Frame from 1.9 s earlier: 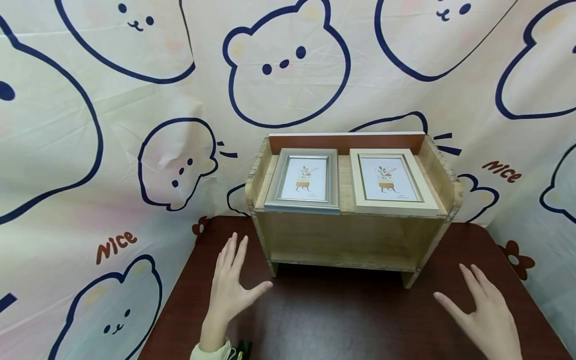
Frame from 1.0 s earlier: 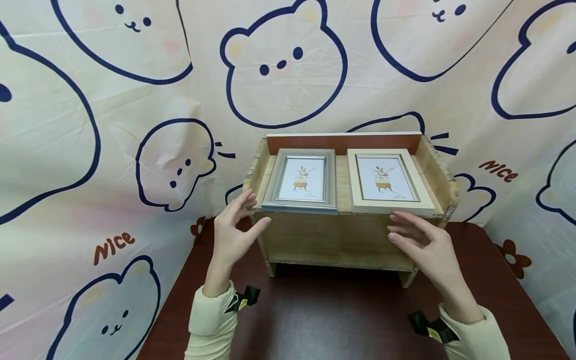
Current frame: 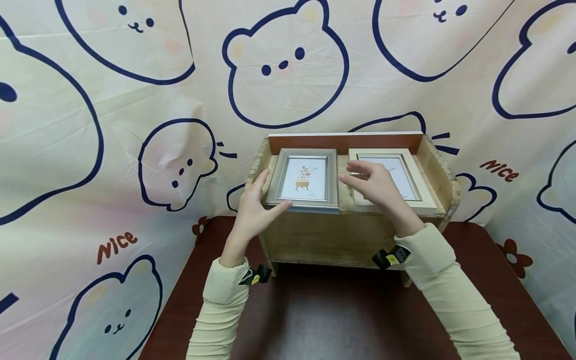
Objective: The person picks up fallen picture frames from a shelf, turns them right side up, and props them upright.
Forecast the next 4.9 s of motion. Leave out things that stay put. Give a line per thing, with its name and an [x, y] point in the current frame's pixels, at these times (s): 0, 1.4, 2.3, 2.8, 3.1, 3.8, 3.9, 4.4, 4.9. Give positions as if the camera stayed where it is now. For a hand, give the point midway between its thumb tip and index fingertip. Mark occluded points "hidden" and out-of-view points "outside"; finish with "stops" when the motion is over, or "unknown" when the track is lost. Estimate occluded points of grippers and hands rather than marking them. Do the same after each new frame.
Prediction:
silver picture frame: [303, 178] [304, 175] [307, 162] [308, 155] [307, 153] [307, 150] stops
right hand: [337, 170] [326, 173] [332, 166] [334, 160] [336, 155] [339, 131] [338, 132] [337, 129] [338, 112]

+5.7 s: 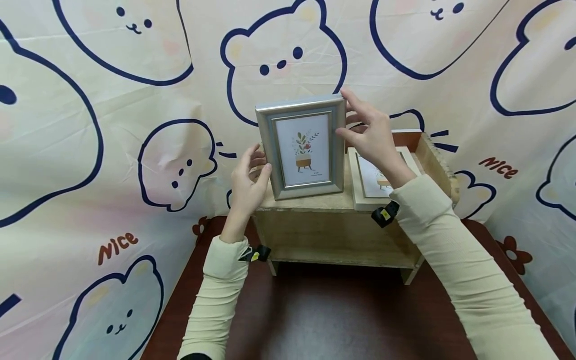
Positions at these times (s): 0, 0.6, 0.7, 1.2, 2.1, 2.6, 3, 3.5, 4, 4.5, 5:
left hand: [260, 154] [263, 158] [264, 159] [269, 164] [272, 166] [276, 167] [277, 167] [279, 165] [291, 166] [291, 168] [284, 166]
right hand: [333, 109] [334, 104] [334, 104] [332, 100] [302, 112] [298, 108] [288, 117] [281, 121] [289, 121] [295, 122] [294, 122]

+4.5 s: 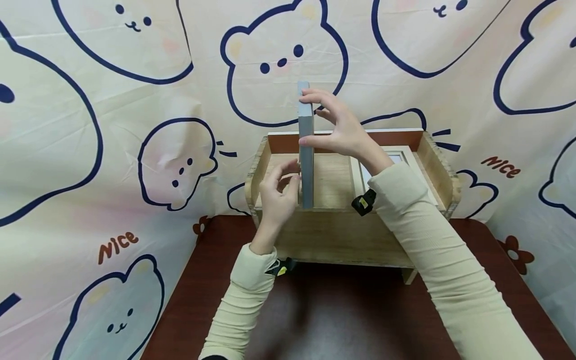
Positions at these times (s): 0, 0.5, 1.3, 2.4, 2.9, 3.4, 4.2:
silver picture frame: [306, 146] [306, 145] [290, 148] stops
left hand: [292, 167] [284, 166] [269, 168] stops
right hand: [295, 120] [295, 121] [266, 124] [268, 131] [267, 113] [268, 97] [278, 116]

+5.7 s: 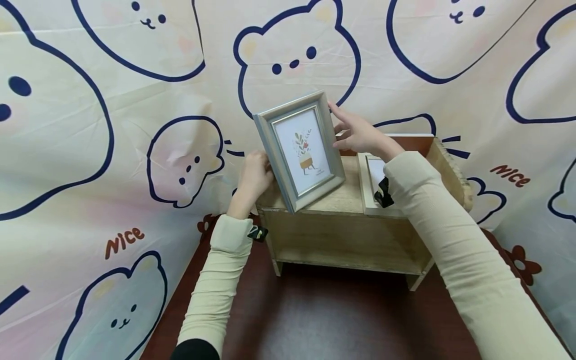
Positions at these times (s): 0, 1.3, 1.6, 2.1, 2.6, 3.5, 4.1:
cream picture frame: [398, 182] [398, 182] [398, 182] [398, 182] [398, 180] [404, 168] [404, 162]
left hand: [265, 166] [262, 144] [265, 154] [342, 183] [371, 184] [374, 183] unknown
right hand: [324, 122] [336, 138] [355, 149] [413, 167] [409, 168] [421, 157] [432, 151]

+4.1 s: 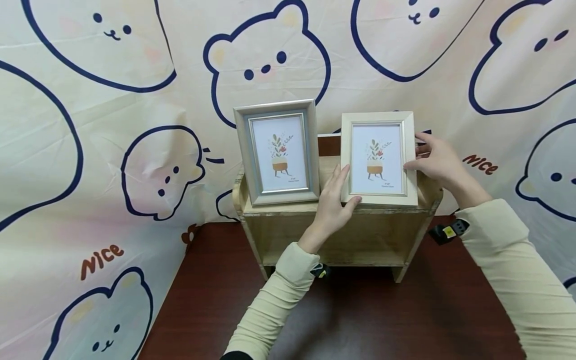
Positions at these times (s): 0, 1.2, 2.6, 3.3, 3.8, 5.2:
cream picture frame: [377, 159] [384, 149] [385, 149] [384, 146] stops
right hand: [402, 146] [413, 137] [421, 111] [413, 104] [400, 105] [369, 118]

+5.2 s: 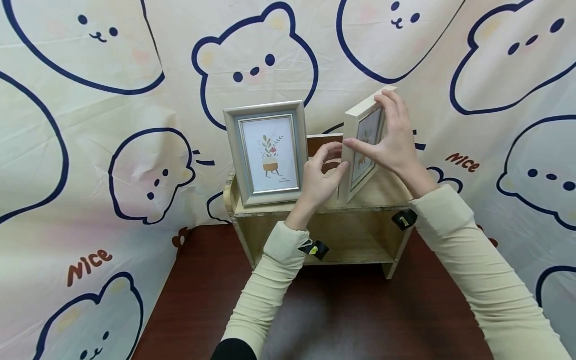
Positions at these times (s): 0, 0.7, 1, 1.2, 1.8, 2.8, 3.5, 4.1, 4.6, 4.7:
left hand: [341, 153] [355, 159] [357, 160] [346, 163] [343, 165] [336, 167] [339, 171] [335, 167] stops

